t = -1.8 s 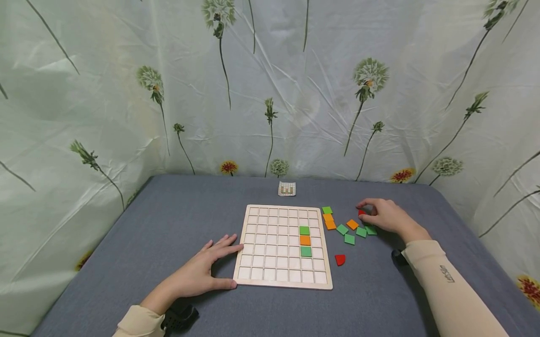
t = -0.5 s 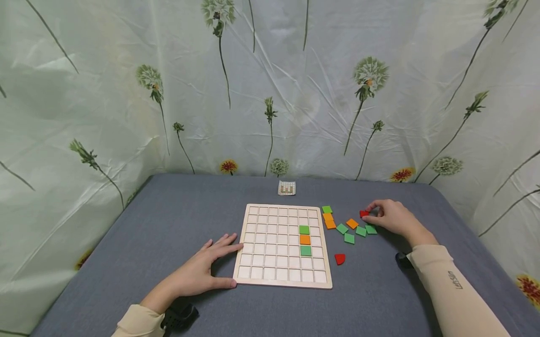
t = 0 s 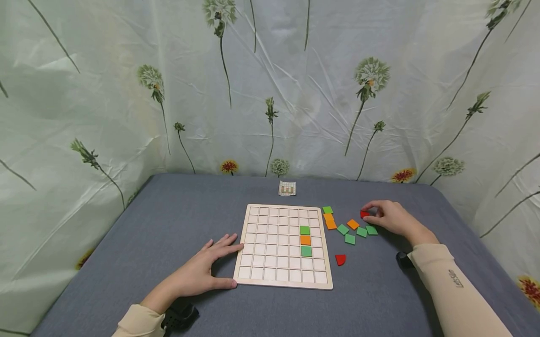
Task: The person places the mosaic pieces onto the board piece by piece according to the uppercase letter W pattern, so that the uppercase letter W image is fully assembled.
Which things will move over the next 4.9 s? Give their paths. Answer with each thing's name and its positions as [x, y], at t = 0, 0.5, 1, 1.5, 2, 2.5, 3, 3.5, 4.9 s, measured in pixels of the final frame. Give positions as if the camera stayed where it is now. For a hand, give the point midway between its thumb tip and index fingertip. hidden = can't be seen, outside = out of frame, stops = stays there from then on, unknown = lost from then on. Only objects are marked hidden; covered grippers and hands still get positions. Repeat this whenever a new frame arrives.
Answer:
red quarter-circle tile: [364, 214] [363, 213] [354, 213] [337, 228] [323, 248] [311, 260] [308, 263] stops
right hand: [361, 217] [360, 217] [350, 218] [334, 233] [319, 254] [306, 265] stops

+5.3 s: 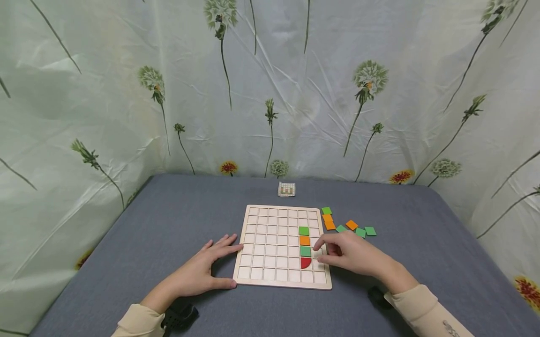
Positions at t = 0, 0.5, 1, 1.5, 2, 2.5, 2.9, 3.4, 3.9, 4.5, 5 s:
green square tile: [370, 230] [370, 230] [370, 230] [370, 230] [370, 230] [370, 232] [369, 232] [368, 231] [353, 228] [335, 232] [324, 235]
right hand: [315, 259] [341, 245] [362, 232] [372, 232] [373, 236] [372, 236] [371, 237] [370, 236] [355, 233] [338, 237] [327, 240]

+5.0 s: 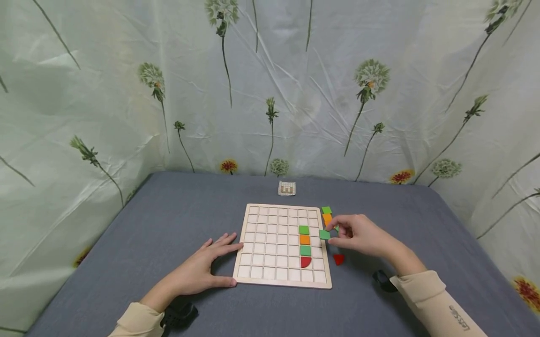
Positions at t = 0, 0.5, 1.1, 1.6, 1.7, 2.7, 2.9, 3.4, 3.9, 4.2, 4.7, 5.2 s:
green square tile: [325, 235] [312, 242] [300, 254] [296, 260] stops
right hand: [327, 240] [315, 247] [303, 259] [299, 265] [299, 265] [296, 265] [296, 265] [295, 266] [296, 266] [297, 266] [307, 254] [329, 236]

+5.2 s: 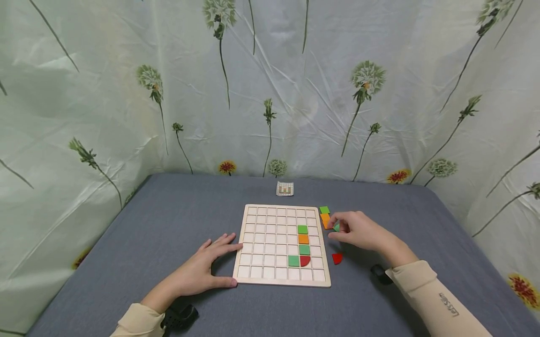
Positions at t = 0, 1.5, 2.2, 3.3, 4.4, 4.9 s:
orange square tile: hidden [348, 222] [351, 220] [349, 219] [315, 227] [301, 237]
right hand: [327, 236] [345, 225] [349, 222] [350, 222] [314, 231] [302, 241]

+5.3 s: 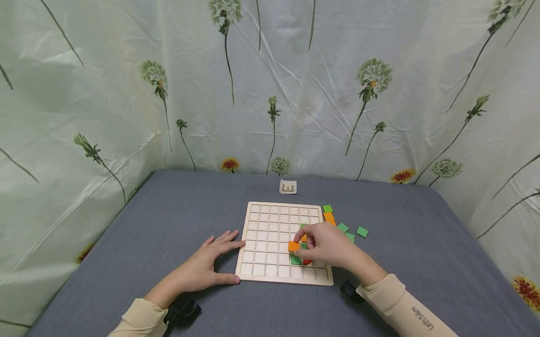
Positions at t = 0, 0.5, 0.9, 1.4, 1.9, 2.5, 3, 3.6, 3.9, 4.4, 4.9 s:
orange square tile: [294, 246] [286, 256] stops
right hand: [294, 252] [286, 261] [284, 263] [284, 262] [284, 263] [284, 262] [285, 261] [321, 239] [336, 237] [347, 238] [349, 238]

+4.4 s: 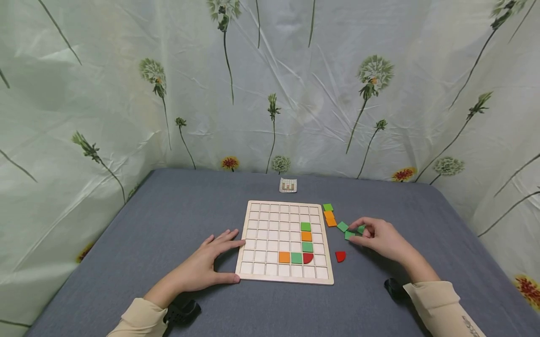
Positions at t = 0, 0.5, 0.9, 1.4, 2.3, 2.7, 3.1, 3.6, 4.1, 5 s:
green square tile: [349, 236] [349, 236] [350, 236] [350, 236] [350, 237] [350, 233] [337, 232] [315, 233] [296, 239] [285, 245]
right hand: [347, 236] [349, 236] [349, 238] [350, 239] [352, 242] [350, 239] [339, 237] [317, 238] [298, 243] [286, 249]

